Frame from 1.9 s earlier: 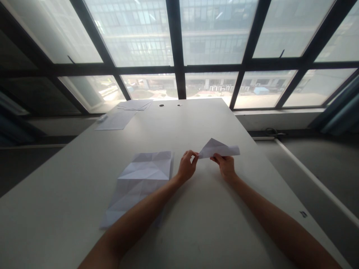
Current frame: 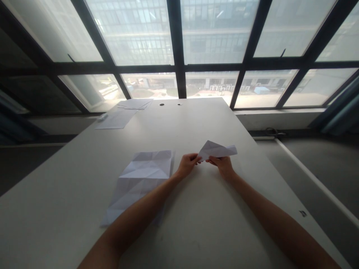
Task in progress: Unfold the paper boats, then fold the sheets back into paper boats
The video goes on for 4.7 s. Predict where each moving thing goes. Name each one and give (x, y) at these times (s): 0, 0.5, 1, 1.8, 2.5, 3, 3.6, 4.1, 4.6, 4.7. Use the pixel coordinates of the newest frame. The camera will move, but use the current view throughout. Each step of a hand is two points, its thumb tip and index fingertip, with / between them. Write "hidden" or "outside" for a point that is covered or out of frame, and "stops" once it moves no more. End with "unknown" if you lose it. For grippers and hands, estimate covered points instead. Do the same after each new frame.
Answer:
partly folded white paper boat: (213, 150) (207, 148) (205, 148) (203, 155) (200, 156) (199, 156) (197, 157) (197, 157) stops
left hand: (203, 157)/(204, 158) (197, 153)/(198, 157) (196, 152)/(197, 156) (191, 156)/(193, 152) (206, 168)/(208, 156) (204, 166)/(207, 158) (204, 168)/(208, 161) (204, 169)/(207, 161) (201, 164)/(205, 161) (200, 164)/(204, 162)
right hand: (209, 157)/(210, 154) (227, 148)/(226, 148) (226, 149)/(227, 144) (220, 153)/(219, 154) (219, 152)/(215, 155) (216, 157)/(215, 156) (213, 159)/(211, 161) (213, 159)/(211, 160) (210, 161)/(209, 163) (214, 157)/(213, 159)

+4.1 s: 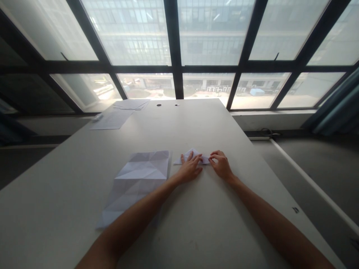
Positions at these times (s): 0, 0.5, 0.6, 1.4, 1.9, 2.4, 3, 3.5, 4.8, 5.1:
partly folded white paper boat: (194, 157) (192, 158) (192, 158) (192, 159) (192, 158) (193, 158) (195, 158) (197, 153) (203, 159) (203, 159)
left hand: (201, 169)/(204, 161) (198, 164)/(202, 161) (197, 164)/(201, 162) (198, 164)/(202, 162) (202, 168)/(207, 163) (204, 169)/(203, 157) (197, 161)/(195, 149) (192, 153)/(190, 146) (194, 166)/(204, 156) (199, 165)/(202, 156)
right hand: (210, 159)/(209, 160) (207, 161)/(206, 163) (211, 157)/(210, 159) (207, 159)/(204, 159) (210, 160)/(208, 156) (207, 162)/(207, 158) (207, 161)/(207, 160) (211, 154)/(214, 150) (207, 162)/(207, 154) (206, 163)/(214, 154)

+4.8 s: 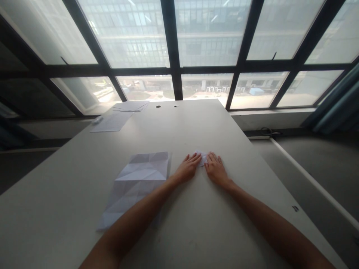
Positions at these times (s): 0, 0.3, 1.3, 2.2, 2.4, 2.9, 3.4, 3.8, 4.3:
left hand: (194, 166)/(203, 157) (199, 166)/(201, 156) (188, 160)/(190, 151) (199, 165)/(197, 153) (190, 157)/(191, 151) (201, 176)/(202, 156) (200, 168)/(204, 157) (199, 167)/(204, 158) (198, 167)/(205, 161)
right hand: (207, 162)/(207, 155) (206, 164)/(214, 154) (207, 161)/(214, 152) (202, 165)/(207, 154) (204, 163)/(209, 152) (208, 162)/(211, 150) (205, 166)/(204, 155) (211, 158)/(214, 150) (207, 161)/(208, 153)

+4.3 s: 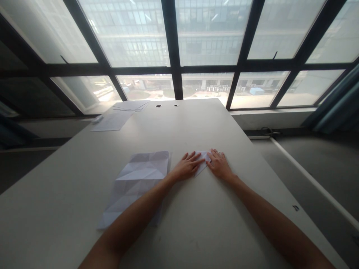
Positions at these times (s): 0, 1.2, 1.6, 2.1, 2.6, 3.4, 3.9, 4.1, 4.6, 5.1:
left hand: (199, 167)/(205, 160) (195, 163)/(198, 153) (196, 156)/(198, 150) (192, 160)/(199, 154) (202, 168)/(202, 156) (203, 171)/(202, 156) (202, 168)/(203, 156) (198, 163)/(202, 155) (186, 159)/(192, 150) (200, 166)/(202, 155)
right hand: (208, 161)/(208, 152) (210, 161)/(206, 153) (209, 155)/(208, 150) (209, 163)/(200, 154) (203, 166)/(203, 155) (208, 162)/(207, 152) (203, 165)/(200, 153) (201, 168)/(199, 156) (203, 166)/(200, 156) (200, 170)/(199, 157)

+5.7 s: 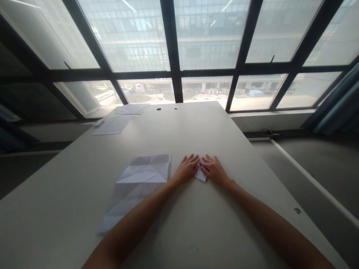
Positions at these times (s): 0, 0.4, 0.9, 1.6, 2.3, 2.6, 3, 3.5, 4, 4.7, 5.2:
partly folded white paper boat: (200, 170) (203, 168) (202, 168) (203, 163) (204, 164) (203, 166) (204, 167) (204, 165) (206, 171) stops
left hand: (198, 166)/(201, 158) (202, 172)/(201, 157) (201, 170)/(201, 157) (194, 167)/(200, 159) (196, 160)/(197, 160) (194, 161)/(195, 157) (201, 169)/(204, 158) (203, 170)/(202, 157) (203, 172)/(206, 163) (200, 166)/(199, 159) (204, 174)/(204, 160)
right hand: (202, 168)/(198, 163) (207, 164)/(207, 156) (205, 165)/(200, 161) (210, 163)/(204, 160) (212, 158)/(210, 159) (214, 159)/(212, 159) (205, 167)/(201, 157) (204, 165)/(206, 155) (210, 161)/(204, 155) (206, 165)/(206, 161) (205, 166)/(205, 161)

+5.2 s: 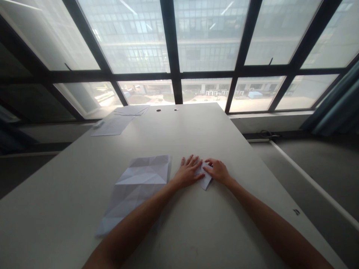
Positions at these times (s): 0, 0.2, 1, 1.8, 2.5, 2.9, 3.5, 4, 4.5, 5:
partly folded white paper boat: (205, 174) (205, 176) (206, 163) (201, 170) (202, 161) (204, 160) (202, 169) (206, 172) (202, 161) (196, 165)
left hand: (204, 176)/(203, 161) (203, 174)/(204, 162) (206, 171)/(204, 154) (199, 160)/(198, 161) (198, 161)/(198, 159) (197, 160)/(198, 159) (202, 164)/(204, 161) (204, 168)/(202, 171) (199, 160)/(196, 155) (200, 162)/(201, 162)
right hand: (204, 167)/(204, 162) (205, 170)/(202, 161) (208, 160)/(207, 153) (205, 164)/(203, 163) (207, 163)/(207, 164) (208, 162)/(208, 162) (206, 162)/(203, 161) (207, 160)/(200, 158) (203, 160)/(202, 164) (198, 172)/(201, 176)

